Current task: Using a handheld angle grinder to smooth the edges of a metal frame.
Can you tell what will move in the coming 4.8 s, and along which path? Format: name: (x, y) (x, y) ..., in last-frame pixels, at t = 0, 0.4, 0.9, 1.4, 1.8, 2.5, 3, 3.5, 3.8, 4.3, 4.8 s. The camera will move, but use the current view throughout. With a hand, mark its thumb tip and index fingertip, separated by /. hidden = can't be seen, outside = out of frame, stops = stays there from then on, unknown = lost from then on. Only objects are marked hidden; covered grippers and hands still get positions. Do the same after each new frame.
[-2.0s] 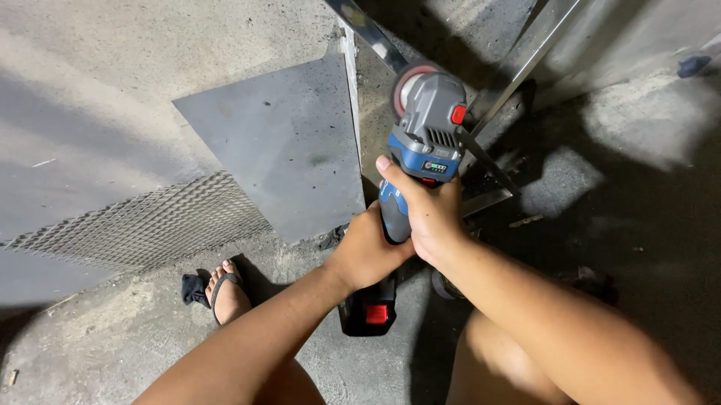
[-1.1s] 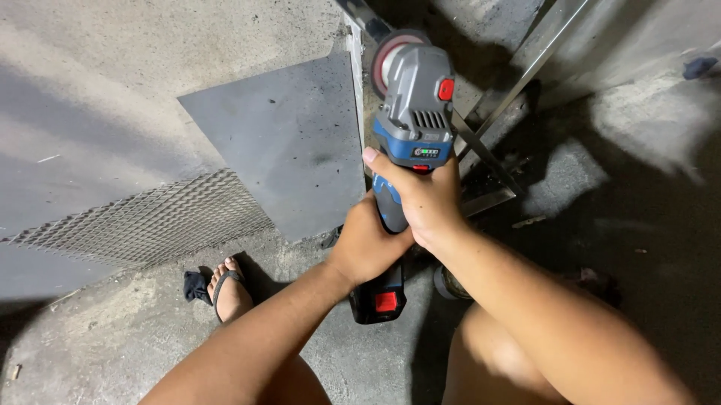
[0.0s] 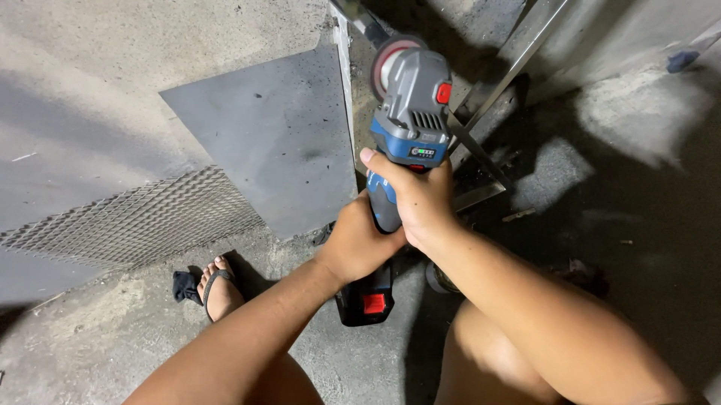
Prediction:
blue and gray cordless angle grinder: (398, 163) (408, 173) (409, 175) (411, 176) (408, 166) (410, 163) (411, 165) (415, 171) (410, 168) (430, 173) (489, 216)
left hand: (425, 220)/(392, 210) (421, 230)/(391, 216) (420, 236)/(393, 220) (421, 237)/(393, 223) (423, 225)/(392, 210) (421, 222)/(391, 207) (420, 225)/(390, 209) (421, 230)/(393, 212) (421, 224)/(394, 208) (431, 235)/(400, 213) (492, 291)/(460, 261)
right hand: (362, 151)/(382, 142) (375, 155)/(393, 154) (375, 154)/(393, 157) (376, 155)/(398, 156) (377, 144)/(397, 142) (379, 140)/(398, 141) (382, 141)/(402, 142) (387, 143)/(405, 148) (380, 144)/(400, 144) (404, 146)/(422, 154) (461, 205)/(471, 192)

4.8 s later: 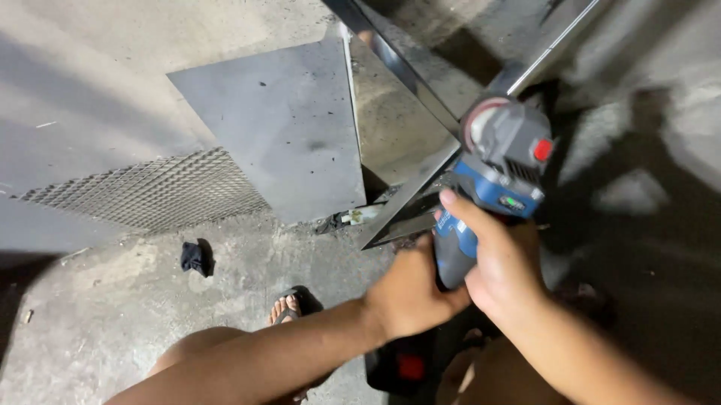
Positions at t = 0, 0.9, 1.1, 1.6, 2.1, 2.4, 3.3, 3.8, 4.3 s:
blue and gray cordless angle grinder: (479, 210) (467, 188) (444, 192) (433, 191) (413, 179) (412, 178) (416, 177) (416, 185) (412, 184)
left hand: (469, 286)/(444, 253) (447, 260)/(427, 223) (431, 261)/(407, 221) (426, 268)/(401, 223) (413, 248)/(389, 204) (414, 242)/(392, 202) (419, 234)/(403, 211) (407, 249)/(394, 213) (413, 246)/(393, 210)
right hand: (450, 195)/(464, 184) (441, 171)/(475, 149) (408, 168)/(457, 155) (401, 175)/(438, 157) (378, 168)/(419, 143) (378, 165)/(432, 134) (382, 165)/(439, 131) (387, 170)/(439, 146) (383, 167)/(434, 143)

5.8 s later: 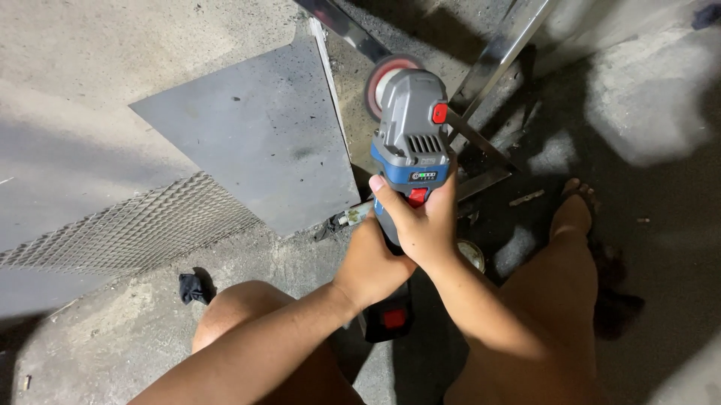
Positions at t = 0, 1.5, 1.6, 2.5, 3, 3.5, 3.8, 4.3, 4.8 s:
blue and gray cordless angle grinder: (406, 190) (413, 192) (412, 190) (418, 187) (413, 178) (409, 181) (401, 174) (398, 178) (393, 170)
left hand: (424, 249)/(400, 219) (416, 260)/(396, 219) (417, 258)/(396, 218) (417, 255)/(397, 213) (424, 239)/(402, 205) (415, 251)/(400, 217) (410, 239)/(392, 204) (412, 235)/(397, 211) (415, 224)/(400, 201)
right hand: (373, 178)/(421, 144) (385, 178)/(434, 153) (383, 177)/(432, 148) (391, 168)/(436, 140) (378, 164)/(428, 125) (384, 158)/(431, 131) (365, 162)/(420, 115) (360, 167)/(412, 119) (352, 162)/(404, 110)

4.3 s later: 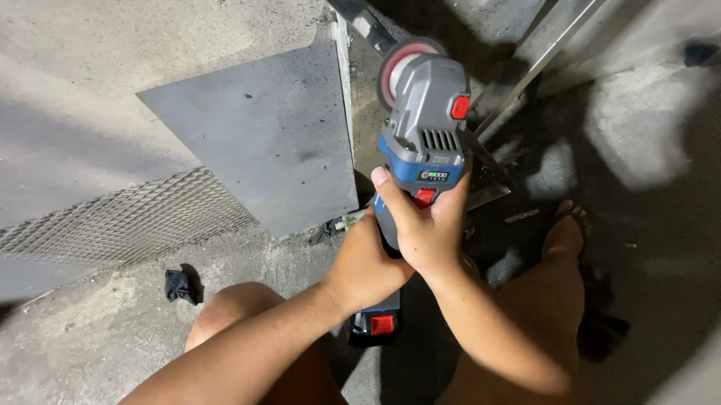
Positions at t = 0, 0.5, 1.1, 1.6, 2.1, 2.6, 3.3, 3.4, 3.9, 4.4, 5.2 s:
blue and gray cordless angle grinder: (411, 190) (408, 182) (421, 198) (426, 204) (422, 199) (416, 195) (417, 195) (423, 192) (422, 188) (419, 189) (423, 179)
left hand: (421, 247)/(405, 221) (425, 236)/(409, 212) (425, 255)/(408, 234) (427, 273)/(407, 236) (432, 261)/(411, 231) (429, 258)/(411, 226) (428, 253)/(413, 221) (429, 254)/(412, 221) (427, 254)/(413, 216) (421, 255)/(407, 221) (430, 243)/(416, 208)
right hand: (376, 176)/(431, 134) (369, 171)/(426, 124) (386, 186)/(437, 151) (406, 185)/(447, 167) (392, 189)/(428, 155) (376, 188)/(413, 149) (379, 183)/(417, 148) (385, 179)/(420, 149) (382, 173)/(421, 145) (383, 168)/(416, 149) (379, 168)/(424, 130)

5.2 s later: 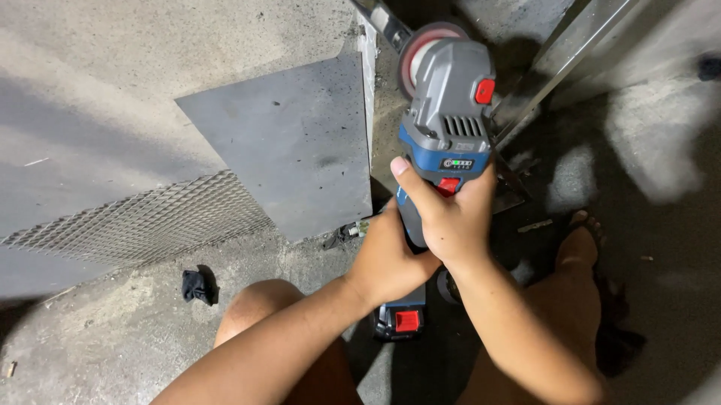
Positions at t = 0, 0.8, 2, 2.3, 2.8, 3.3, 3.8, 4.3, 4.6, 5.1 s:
blue and gray cordless angle grinder: (434, 180) (425, 167) (424, 182) (423, 182) (425, 181) (427, 183) (425, 189) (424, 179) stops
left hand: (441, 242)/(426, 209) (440, 232)/(421, 204) (430, 248)/(420, 219) (430, 248)/(418, 217) (433, 242)/(420, 217) (431, 248)/(418, 219) (435, 251)/(419, 227) (435, 242)/(418, 216) stops
right hand: (392, 168)/(435, 132) (373, 154)/(416, 121) (381, 167)/(422, 140) (383, 167)/(420, 142) (381, 166)/(419, 140) (386, 171)/(417, 149) (393, 169)/(418, 160) (382, 164)/(425, 136) (384, 167)/(428, 141) (387, 163)/(427, 146)

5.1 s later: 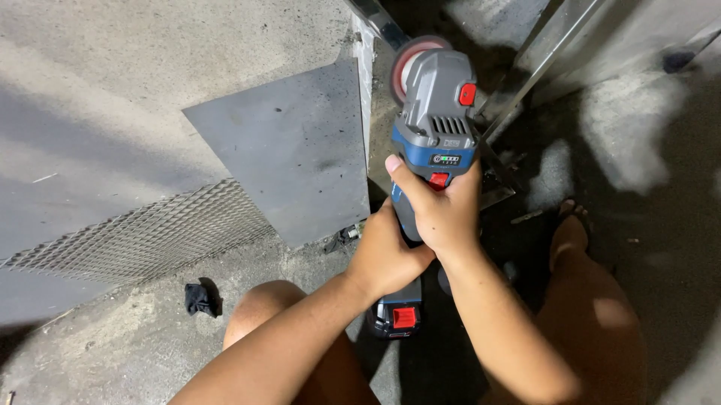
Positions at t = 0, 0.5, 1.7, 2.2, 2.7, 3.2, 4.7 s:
blue and gray cordless angle grinder: (426, 174) (433, 185) (431, 192) (426, 179) (431, 186) (420, 172) (433, 188)
right hand: (386, 159)/(423, 141) (405, 164)/(430, 160) (404, 177)/(428, 164) (395, 163)/(424, 148) (403, 167)/(426, 157) (382, 160)/(417, 133) (403, 169)/(431, 157)

